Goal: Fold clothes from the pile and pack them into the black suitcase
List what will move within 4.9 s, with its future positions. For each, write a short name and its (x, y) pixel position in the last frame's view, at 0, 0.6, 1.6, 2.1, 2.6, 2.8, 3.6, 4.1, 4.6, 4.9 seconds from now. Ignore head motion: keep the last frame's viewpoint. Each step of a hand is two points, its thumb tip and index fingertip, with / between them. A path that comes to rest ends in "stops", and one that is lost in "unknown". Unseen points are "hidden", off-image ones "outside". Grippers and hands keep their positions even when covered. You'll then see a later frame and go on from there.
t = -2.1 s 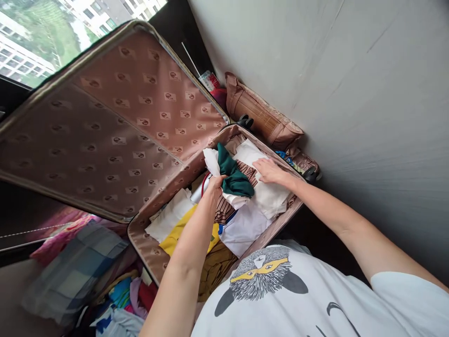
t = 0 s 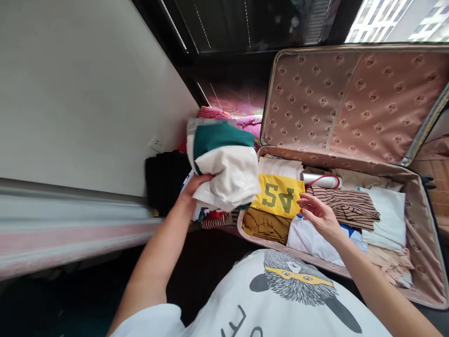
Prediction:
green and white garment: hidden (224, 137) (236, 165) stops
brown striped garment: (344, 206) (344, 206) (329, 202) (344, 226) (383, 218) (379, 212) (423, 208) (325, 230) (330, 210) (413, 178)
white folded T-shirt: (386, 215) (386, 215) (386, 215) (386, 215) (386, 215) (386, 215) (401, 212) hidden hidden hidden
white shirt with blue trim: (319, 242) (319, 242) (319, 242) (319, 242) (319, 242) (319, 242) (319, 242) (319, 242) (328, 229) (370, 202)
right hand: (300, 210)/(298, 197) (300, 214)/(303, 207) (348, 195)/(353, 191) (385, 242)/(385, 236) (394, 216)/(395, 205) (375, 231)/(383, 217) (421, 231)/(417, 210) (333, 253)/(322, 241) (329, 232)/(331, 212) (380, 204)/(383, 191)

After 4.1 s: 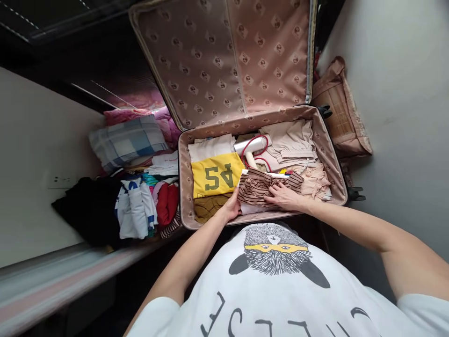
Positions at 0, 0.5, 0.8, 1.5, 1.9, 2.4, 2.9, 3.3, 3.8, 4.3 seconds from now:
brown striped garment: (267, 187) (260, 170) (294, 114) (219, 169) (227, 159) (221, 171) (135, 130) (154, 158) stops
white shirt with blue trim: (256, 209) (265, 187) (277, 150) (210, 189) (207, 162) (212, 150) (137, 157) (163, 170) stops
yellow number 45 shirt: (217, 175) (217, 175) (217, 175) (217, 175) (212, 175) (199, 169) (113, 165) (168, 169) stops
off-white folded garment: (211, 148) (211, 148) (211, 148) (211, 148) (211, 148) (211, 148) (211, 148) (211, 148) (212, 152) (200, 150)
left hand: (241, 187)/(247, 195) (260, 173)/(260, 174) (210, 187)/(210, 184) (200, 185)/(200, 185) (191, 178)/(195, 176) (175, 160)/(194, 158) (110, 151)/(113, 139) (123, 202)/(135, 199) (176, 202)/(183, 201) (191, 188)/(193, 188)
right hand: (276, 204)/(266, 198) (265, 189)/(263, 170) (277, 149)/(281, 136) (214, 201)/(205, 180) (208, 174)/(211, 158) (175, 162)/(183, 153) (133, 159)/(118, 141) (155, 180)/(145, 167) (217, 163)/(211, 154) (206, 157)/(206, 149)

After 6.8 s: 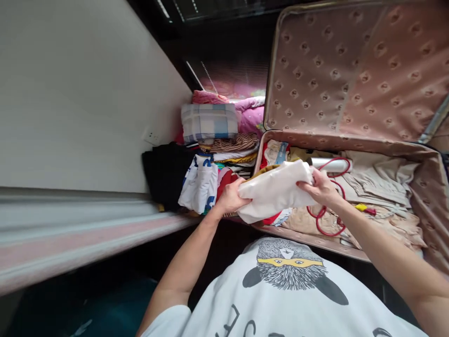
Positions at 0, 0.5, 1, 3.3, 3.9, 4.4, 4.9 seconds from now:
off-white folded garment: (276, 191) (184, 181) (191, 179) (197, 181) stops
mustard brown garment: (264, 171) (206, 193) (212, 185) stops
bunch of red and white-blue underwear: (276, 218) (276, 218) (276, 218) (242, 196) (233, 190) (222, 199) (223, 199)
light blue underwear: hidden hidden hidden (277, 200) (254, 210) (244, 217) (246, 216)
left hand: (251, 201)/(248, 189) (189, 195)/(174, 184) (209, 192)/(200, 178) (241, 199)/(235, 191) (247, 205)/(244, 198) (235, 214)/(232, 205) (237, 213)/(237, 206)
right hand: (296, 185)/(301, 181) (198, 158)/(195, 152) (270, 168)/(269, 163) (280, 200)/(274, 192) (258, 187)/(252, 182) (264, 157)/(267, 154) (285, 153)/(287, 153)

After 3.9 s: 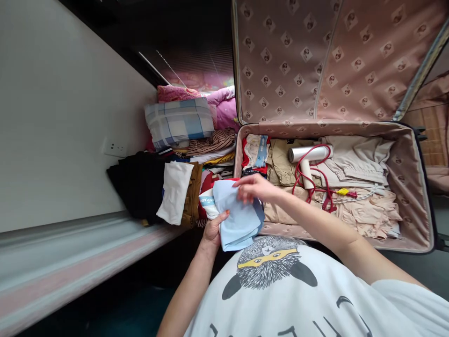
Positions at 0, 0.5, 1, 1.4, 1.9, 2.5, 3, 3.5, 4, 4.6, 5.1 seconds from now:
bunch of red and white-blue underwear: (210, 201) (201, 211) (203, 211) (204, 210) (207, 207) (206, 206) (213, 204) (217, 206) (217, 207) (214, 227) (222, 195)
light blue underwear: (238, 215) (229, 223) (231, 221) (232, 218) (234, 216) (234, 218) (241, 215) (245, 215) (218, 200) (157, 232) hidden
bunch of cream patterned and red underwear: (255, 152) (257, 149) (260, 152) (271, 150) (277, 159) (284, 170) (287, 169) (284, 173) (245, 216) (192, 236) (225, 202)
left hand: (229, 212)/(226, 203) (218, 223)/(216, 212) (221, 221)/(222, 211) (223, 218)/(223, 208) (225, 216)/(224, 206) (226, 218)/(225, 206) (233, 215)/(233, 205) (236, 215)/(235, 207) (214, 217)/(238, 205) (182, 244)/(187, 225) (223, 198)/(214, 189)
right hand: (239, 191)/(233, 185) (245, 154)/(248, 150) (266, 147)/(268, 147) (278, 145)/(276, 146) unknown

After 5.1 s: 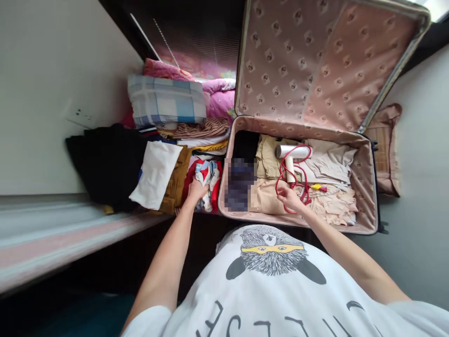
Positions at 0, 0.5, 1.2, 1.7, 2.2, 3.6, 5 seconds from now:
white hair dryer with red cord: (292, 154) (288, 154) (301, 151) outside outside (368, 167) (379, 174)
left hand: (209, 186)/(199, 177) (233, 187)/(230, 177) (249, 204)/(247, 198) (238, 200)/(233, 193) (262, 200)/(251, 194) (287, 209)/(274, 203) (268, 189)/(266, 185)
right hand: (278, 197)/(276, 192) (287, 178)/(293, 173) (312, 180)/(310, 174) outside outside (369, 188)/(365, 185) (307, 181)/(319, 164)

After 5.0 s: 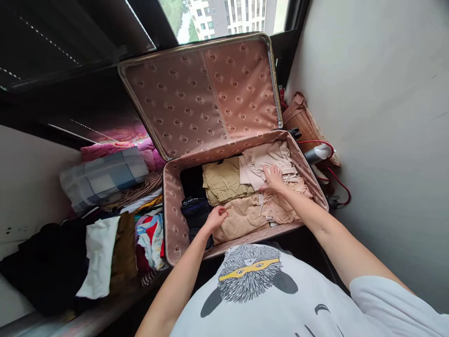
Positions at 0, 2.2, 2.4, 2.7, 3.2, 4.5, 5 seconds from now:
pale pink drawstring shorts: (266, 164) hidden (277, 153) (272, 155) (225, 171) (227, 176) (221, 183)
peach ruffled shorts: (286, 203) (286, 203) (286, 203) (286, 203) (286, 203) (283, 202) (245, 178)

